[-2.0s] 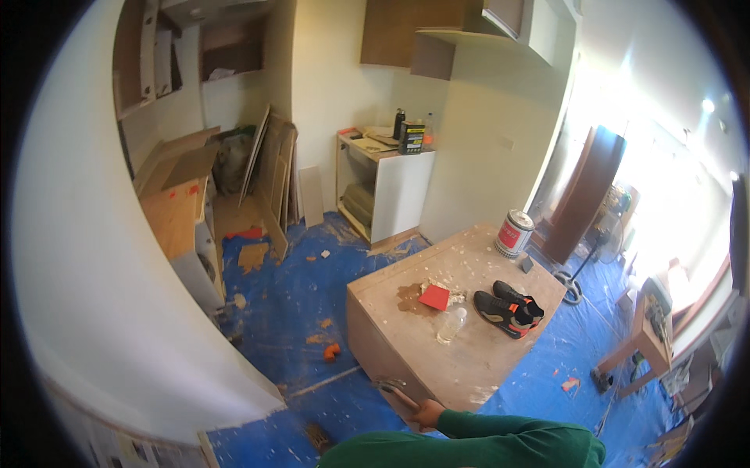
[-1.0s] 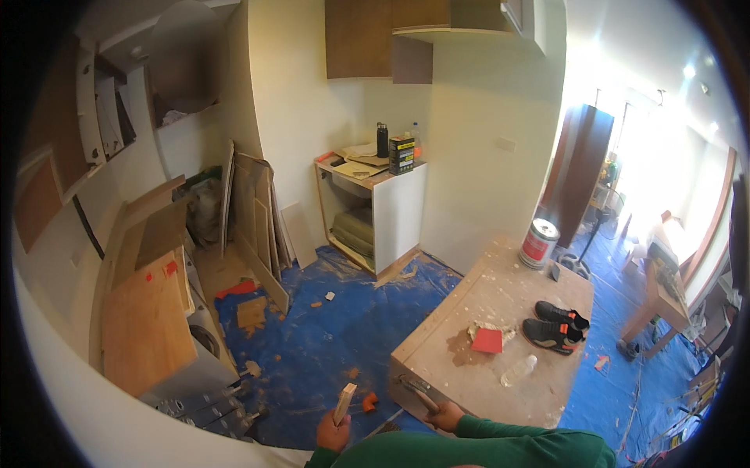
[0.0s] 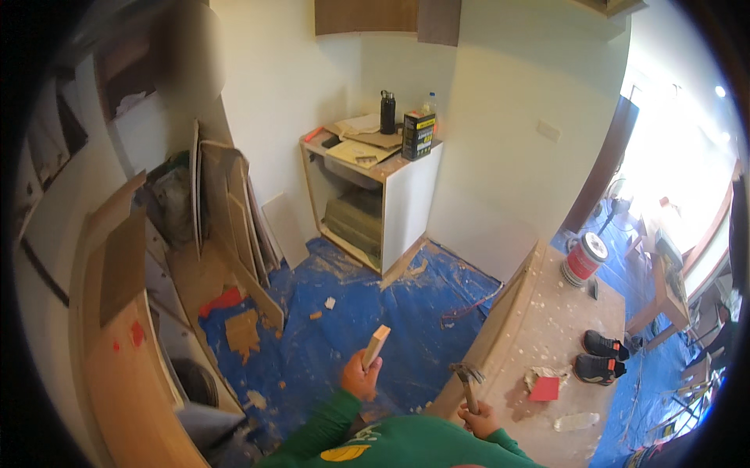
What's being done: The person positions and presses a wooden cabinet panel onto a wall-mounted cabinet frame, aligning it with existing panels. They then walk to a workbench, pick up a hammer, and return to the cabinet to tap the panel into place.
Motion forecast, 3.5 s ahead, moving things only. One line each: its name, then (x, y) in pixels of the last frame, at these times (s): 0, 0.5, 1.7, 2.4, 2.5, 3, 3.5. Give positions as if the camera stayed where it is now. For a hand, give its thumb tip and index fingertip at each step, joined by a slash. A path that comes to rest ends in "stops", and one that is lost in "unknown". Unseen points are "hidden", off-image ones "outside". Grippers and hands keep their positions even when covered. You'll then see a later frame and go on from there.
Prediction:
claw hammer with wooden handle: (469, 392) (409, 335) (462, 269) hidden hidden hidden hidden
short wooden plank: (374, 349) (327, 296) (484, 260) (495, 271) (495, 264) (480, 231) (477, 220)
left hand: (378, 360)/(372, 354) (329, 308)/(329, 303) (412, 94)/(414, 93) (419, 39)/(418, 36) (418, 39)/(416, 35) stops
right hand: (459, 413)/(462, 410) (405, 366)/(404, 352) (448, 279)/(451, 284) (471, 276)/(474, 280) (470, 274)/(473, 277) (468, 241)/(471, 244) (461, 229)/(465, 232)

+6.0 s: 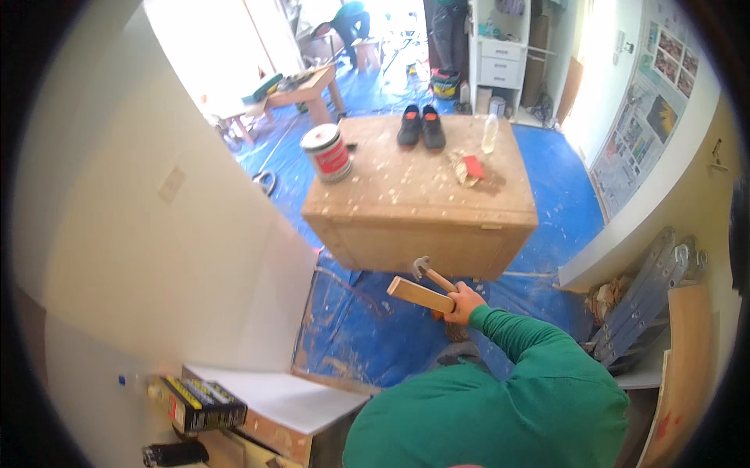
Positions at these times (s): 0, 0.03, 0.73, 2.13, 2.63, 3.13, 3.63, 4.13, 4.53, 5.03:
claw hammer with wooden handle: (439, 280) (440, 267) (494, 171) (458, 178) stops
short wooden plank: (423, 296) (424, 286) (462, 155) (455, 180) (454, 191) stops
left hand: outside outside (386, 387)/(383, 392) (406, 396)/(405, 406) (411, 393)/(411, 402) (414, 407)/(410, 406) (411, 399)/(409, 406) (412, 396)/(411, 403) (402, 386)/(413, 396) (443, 322)/(436, 316)
right hand: (446, 315)/(449, 302) (448, 302)/(451, 289) (466, 196)/(465, 189) (473, 208)/(470, 193) (465, 206)/(461, 193) (464, 273)/(461, 271) (459, 269)/(456, 266) (460, 272)/(458, 270) (458, 273)/(454, 271) (460, 262)/(458, 259)

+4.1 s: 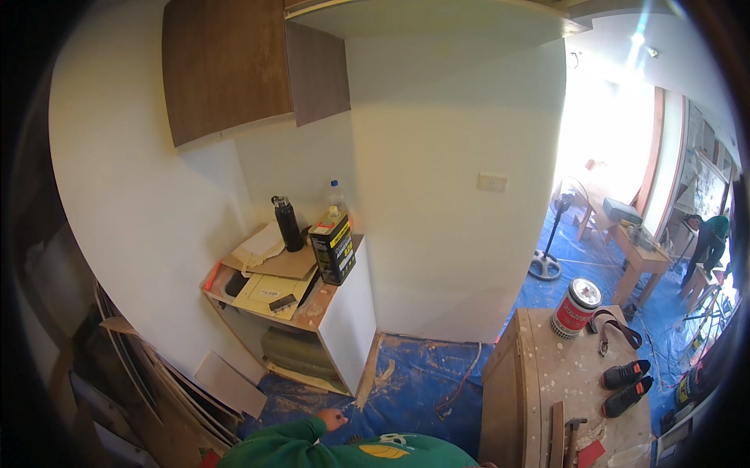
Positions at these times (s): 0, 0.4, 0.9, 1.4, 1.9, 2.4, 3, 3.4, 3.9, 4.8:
left hand: (348, 420)/(341, 419) (359, 411)/(348, 420) (412, 437)/(420, 435) (471, 425)/outside (453, 393)/(439, 453) (373, 374)/(391, 435) (350, 350)/(385, 408) (320, 443)/(316, 449) (267, 454)/(265, 460) (356, 400)/(355, 399)
right hand: outside/(476, 467) (472, 466)/(475, 463) outside/(489, 467) outside outside outside (522, 438)/(529, 430) (481, 442)/(485, 436) (457, 441)/(459, 439) outside

